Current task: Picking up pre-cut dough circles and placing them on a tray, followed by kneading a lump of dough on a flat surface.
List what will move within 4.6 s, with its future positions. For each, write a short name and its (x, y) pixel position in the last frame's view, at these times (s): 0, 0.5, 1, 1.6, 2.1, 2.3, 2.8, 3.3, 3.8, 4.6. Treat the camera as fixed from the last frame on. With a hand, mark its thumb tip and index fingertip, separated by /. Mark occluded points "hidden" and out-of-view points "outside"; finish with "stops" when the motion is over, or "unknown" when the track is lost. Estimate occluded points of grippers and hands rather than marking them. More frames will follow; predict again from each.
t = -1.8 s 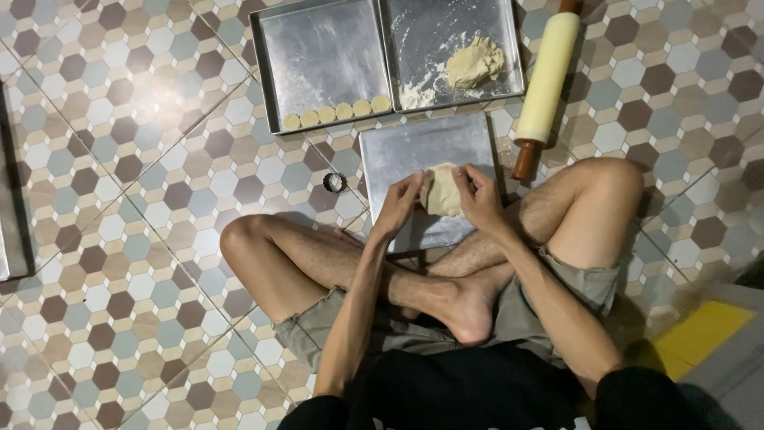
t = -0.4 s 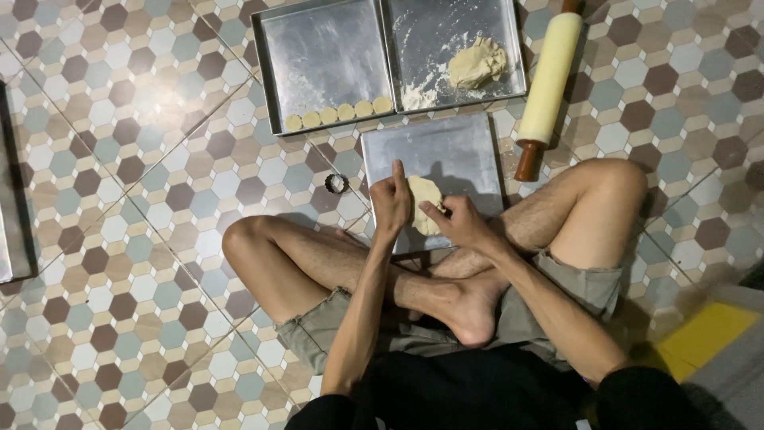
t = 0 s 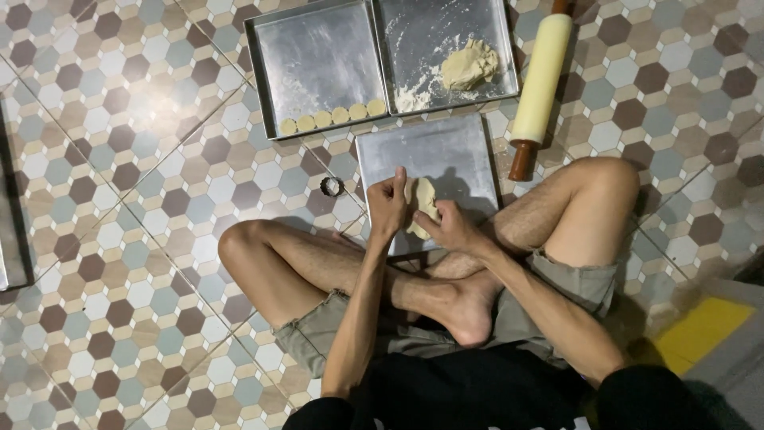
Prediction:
flattened piece of pale dough: (421, 207) (417, 202) (429, 187) (434, 195) (436, 211) (435, 208) (431, 217) (432, 207) stops
left hand: (401, 167)/(400, 208) (406, 163)/(405, 202) (424, 186)/(420, 178) (439, 193)/(431, 198) (420, 174)/(421, 216) (421, 172)/(420, 209) (418, 166)/(417, 207) (403, 163)/(413, 201) (409, 163)/(407, 205) (437, 216)/(425, 227)
right hand: (416, 209)/(443, 228) (404, 219)/(432, 227) (428, 185)/(436, 186) (442, 177)/(441, 191) (425, 199)/(433, 181) (430, 186)/(434, 200) (419, 191)/(436, 227) (425, 185)/(439, 218) (430, 186)/(444, 218) (444, 180)/(454, 214)

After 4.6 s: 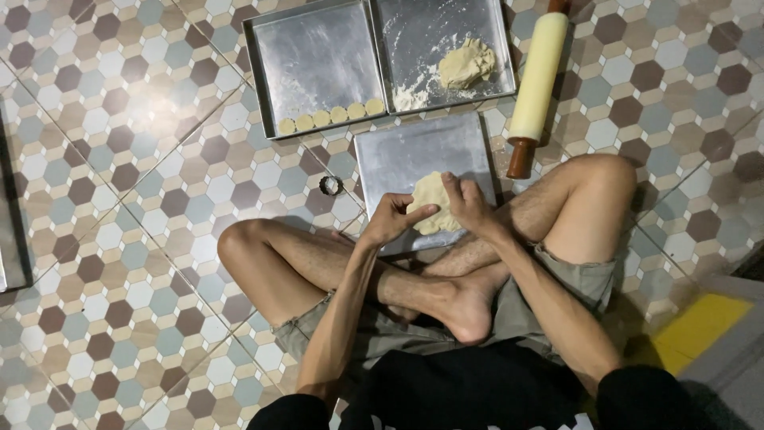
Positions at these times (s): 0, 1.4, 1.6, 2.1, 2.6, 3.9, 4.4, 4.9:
flattened piece of pale dough: (434, 203) (425, 196) (421, 191) (427, 206) (425, 202) (426, 206) (417, 200) (422, 209)
left hand: (437, 211)/(425, 222) (421, 189)/(416, 217) (414, 182)/(415, 211) (428, 187)/(423, 205) (418, 183)/(423, 189) (423, 194)/(427, 201) (400, 176)/(410, 186) (426, 200)/(417, 205)
right hand: (444, 175)/(454, 209) (426, 186)/(445, 209) (429, 177)/(447, 208) (424, 181)/(428, 193) (438, 179)/(420, 171) (425, 185)/(425, 190) (422, 200)/(423, 203) (425, 198)/(428, 189)

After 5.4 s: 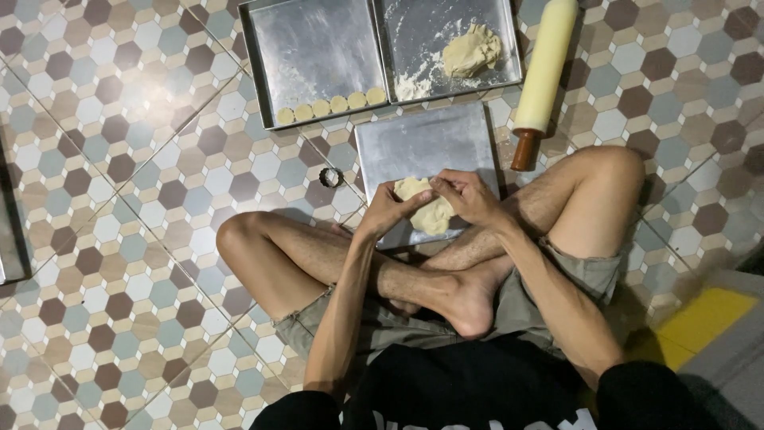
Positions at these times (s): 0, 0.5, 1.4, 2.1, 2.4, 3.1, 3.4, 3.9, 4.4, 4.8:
flattened piece of pale dough: (427, 205) (419, 183) (430, 207) (425, 204) (426, 200) (431, 199) (427, 205) (430, 194) (423, 202) (420, 203)
left hand: (431, 198)/(419, 200) (417, 181)/(406, 176) (422, 179)/(423, 190) (423, 180)/(422, 200) (417, 171)/(416, 201) (426, 178)/(427, 189) (419, 179)/(424, 184) (425, 184)/(420, 199) (407, 164)/(413, 199) (390, 163)/(403, 200)
right hand: (433, 181)/(433, 196) (436, 169)/(429, 171) (429, 174)/(429, 190) (431, 173)/(438, 198) (426, 177)/(437, 195) (435, 172)/(440, 190) (424, 178)/(425, 193) (438, 164)/(450, 195) (412, 195)/(424, 201) (413, 206)/(419, 199)

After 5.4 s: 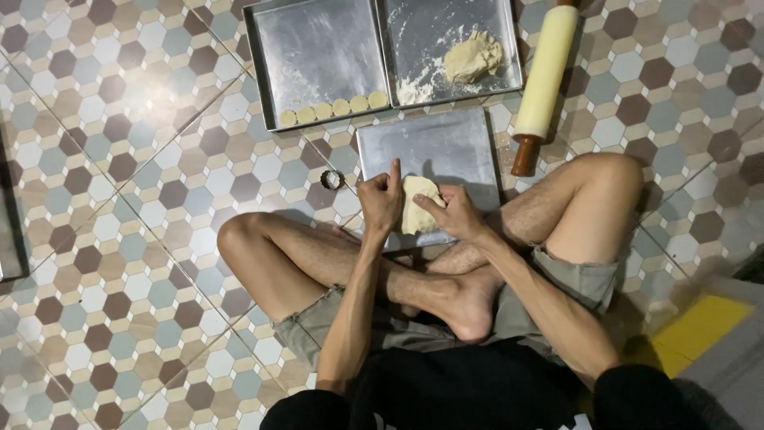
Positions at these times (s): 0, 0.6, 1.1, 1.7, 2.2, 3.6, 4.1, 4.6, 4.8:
left hand: (395, 161)/(397, 200) (422, 175)/(414, 205) (412, 173)/(412, 188) (427, 190)/(420, 195) (392, 168)/(404, 207) (401, 168)/(410, 191) (419, 178)/(418, 194) (409, 173)/(418, 201) (410, 169)/(409, 205)
right hand: (415, 196)/(423, 211) (427, 181)/(431, 198) (429, 180)/(432, 199) (427, 182)/(432, 182) (409, 212)/(437, 223) (423, 181)/(438, 213) (427, 184)/(442, 212) (426, 173)/(440, 201) (418, 180)/(429, 200)

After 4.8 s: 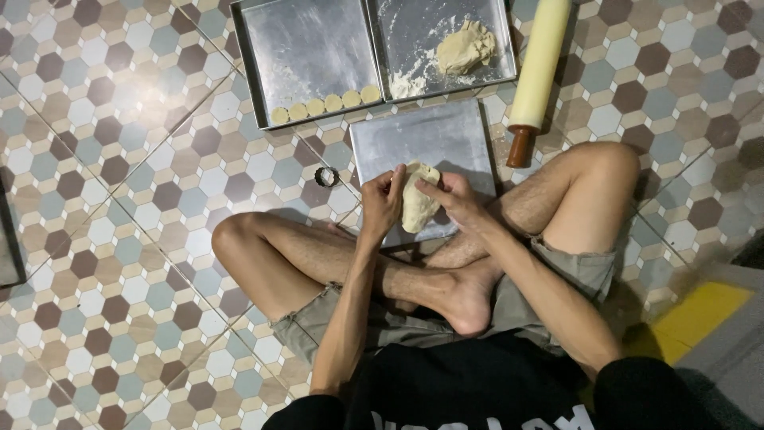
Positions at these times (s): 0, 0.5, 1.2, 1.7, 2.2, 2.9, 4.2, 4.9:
left hand: (404, 165)/(404, 201) (385, 162)/(393, 205) (402, 170)/(402, 206) (405, 167)/(397, 205) (402, 169)/(400, 205) (393, 161)/(389, 198) (413, 185)/(415, 191) (405, 171)/(416, 186)
right hand: (412, 175)/(423, 195) (400, 209)/(410, 204) (410, 205)/(421, 210) (396, 224)/(419, 222) (399, 203)/(420, 215) (401, 196)/(432, 220) (434, 174)/(425, 195) (428, 167)/(415, 169)

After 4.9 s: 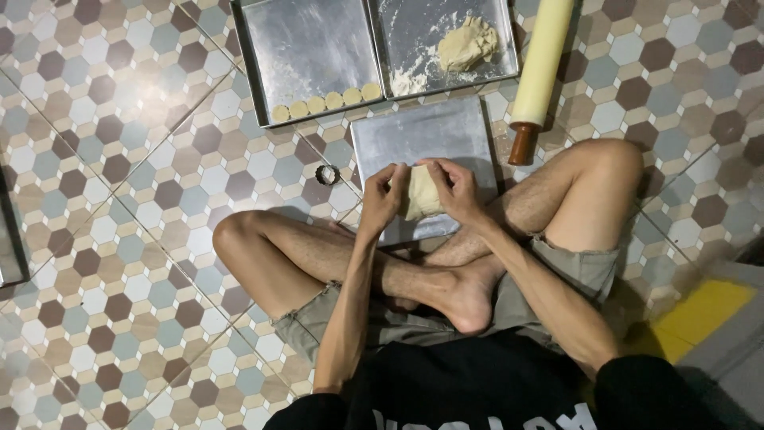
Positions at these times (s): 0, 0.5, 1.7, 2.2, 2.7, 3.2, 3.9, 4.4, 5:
left hand: (404, 166)/(415, 182) (416, 171)/(414, 170) (416, 172)/(413, 181) (407, 161)/(412, 196) (396, 156)/(396, 196) (395, 155)/(397, 186) (402, 159)/(407, 176) (409, 165)/(413, 177) (400, 162)/(400, 191)
right hand: (427, 162)/(414, 164) (429, 161)/(421, 163) (423, 178)/(426, 177) (404, 205)/(417, 211) (407, 190)/(424, 207) (405, 199)/(429, 211) (413, 176)/(425, 197) (416, 177)/(428, 204) (407, 184)/(415, 197)

